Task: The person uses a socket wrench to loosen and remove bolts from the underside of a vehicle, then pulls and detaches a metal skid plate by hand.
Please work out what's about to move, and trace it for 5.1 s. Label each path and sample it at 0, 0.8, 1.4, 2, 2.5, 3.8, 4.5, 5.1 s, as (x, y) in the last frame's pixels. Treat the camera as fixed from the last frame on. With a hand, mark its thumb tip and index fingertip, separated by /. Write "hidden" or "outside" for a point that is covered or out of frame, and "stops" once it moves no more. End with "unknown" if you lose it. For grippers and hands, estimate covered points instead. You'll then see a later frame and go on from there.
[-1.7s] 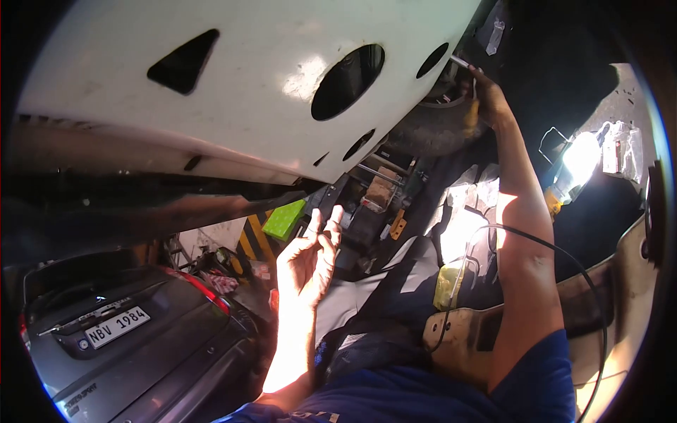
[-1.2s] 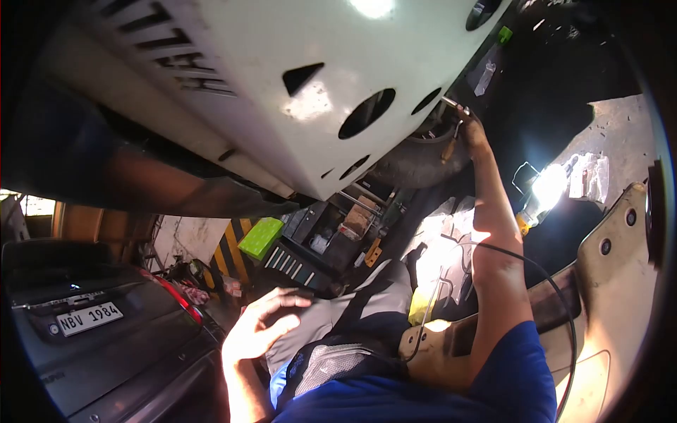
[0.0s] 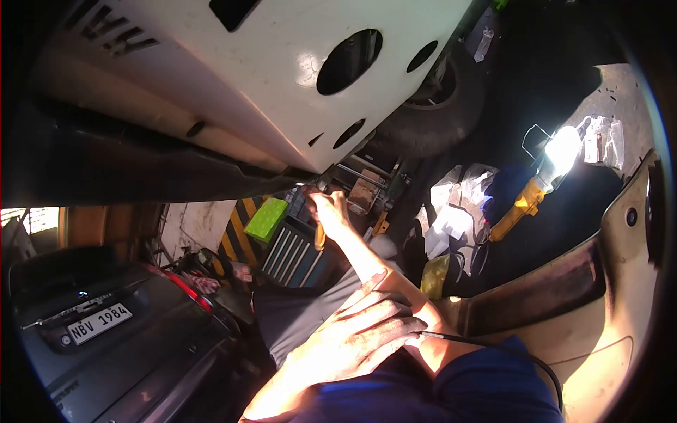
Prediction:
socket ratchet wrench with yellow handle: (319, 215) (312, 196) (306, 199) hidden hidden (302, 197) (302, 198) (371, 171)
left hand: (409, 340)/(420, 318) (323, 308)/(317, 288) (318, 287)/(310, 264) (356, 185)/(276, 148) (348, 183)/(274, 145) (287, 192)/(266, 150) (297, 189)/(266, 146) (309, 199)/(315, 193)
right hand: (306, 190)/(306, 197) (298, 185)/(302, 186) (295, 196)/(300, 203) (324, 193)/(325, 192) (333, 197)/(337, 185) (296, 198)/(305, 200) (291, 195)/(291, 201) (361, 160)/(368, 167)

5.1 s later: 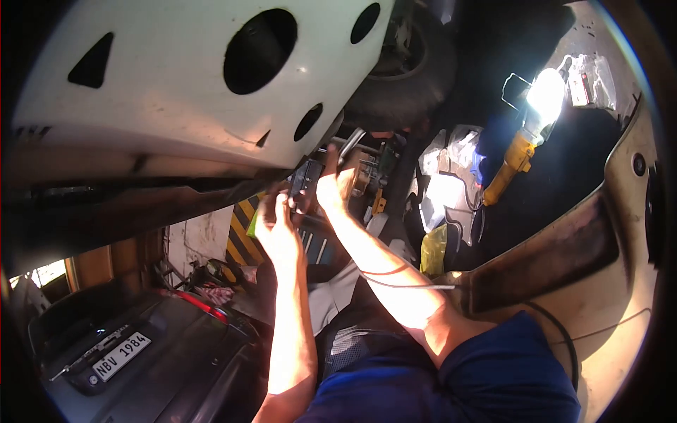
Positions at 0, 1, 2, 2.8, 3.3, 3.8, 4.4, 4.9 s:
socket ratchet wrench with yellow handle: (343, 154) (344, 168) (403, 179) (284, 194) stops
left hand: (281, 197)/(287, 189) (351, 176)/(344, 182) (412, 181)/(393, 187) (279, 186)/(288, 187) (278, 183)/(284, 184) (269, 186)/(273, 182) (271, 191)/(270, 189) (278, 189)/(277, 192)
right hand: (329, 146)/(339, 150) (344, 152)/(330, 152) (380, 124)/(381, 139) (311, 142)/(322, 149) (310, 124)/(319, 129) (314, 138)/(332, 127) (317, 137)/(327, 127) (315, 139)/(323, 127)

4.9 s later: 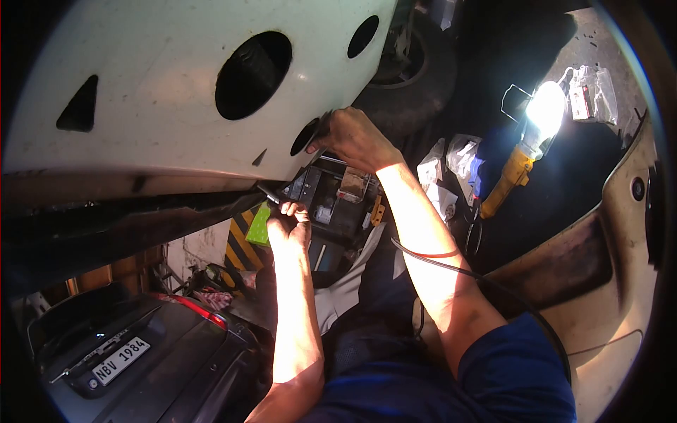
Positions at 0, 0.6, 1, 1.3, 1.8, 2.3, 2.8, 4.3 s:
socket ratchet wrench with yellow handle: (281, 205) (280, 205) (281, 205) (282, 205) (281, 205) (282, 203) (281, 200) (365, 193)
left hand: (277, 201)/(275, 205) (276, 201)/(274, 202) (277, 202)/(275, 203) (280, 202)/(278, 203) (278, 201)/(276, 205) (275, 199)/(273, 195) (276, 197)/(274, 191) (378, 202)/(372, 194)

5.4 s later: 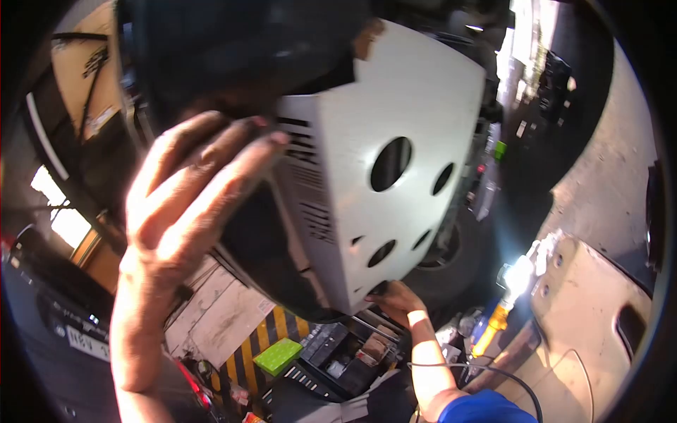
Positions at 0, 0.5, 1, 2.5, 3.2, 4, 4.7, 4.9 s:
left hand: (238, 163)/(263, 135) (227, 188)/(252, 139) (222, 179)/(254, 140) (239, 175)/(247, 142) (241, 195)/(253, 148) (246, 166)/(244, 135) (231, 187)/(251, 143) (231, 184)/(250, 139)
right hand: (367, 300)/(370, 288) (371, 299)/(376, 290) (414, 237)/(413, 235) unknown

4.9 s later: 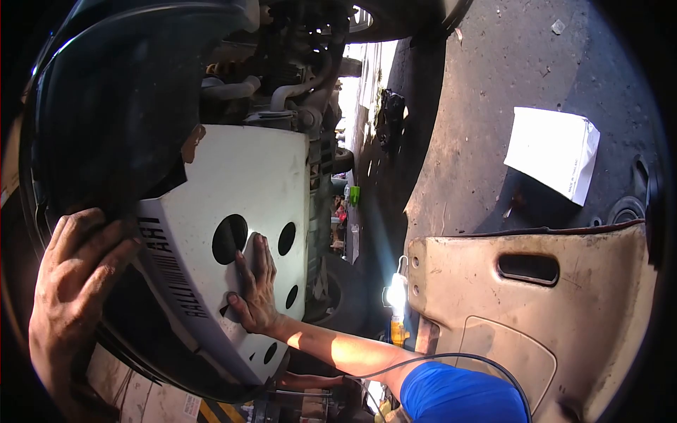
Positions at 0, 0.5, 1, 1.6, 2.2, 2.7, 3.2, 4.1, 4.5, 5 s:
left hand: (115, 273)/(122, 236) (116, 263)/(129, 234) (112, 258)/(111, 244) (110, 266)/(115, 238) (103, 254)/(108, 236) (116, 268)/(117, 244) (119, 272)/(134, 245) (125, 291)/(126, 245) (105, 261)/(107, 235) (106, 263)/(106, 234)

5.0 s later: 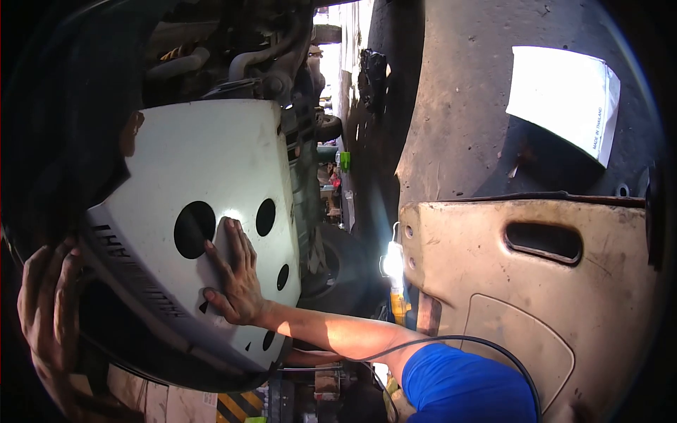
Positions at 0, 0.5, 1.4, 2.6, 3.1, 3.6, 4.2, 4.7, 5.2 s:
left hand: (71, 283)/(64, 253) (69, 286)/(65, 255) (76, 284)/(68, 255) (72, 288)/(72, 251) (56, 280)/(52, 249) (71, 273)/(66, 244) (86, 264)/(80, 242) (86, 257)/(81, 245) (72, 270)/(68, 252)

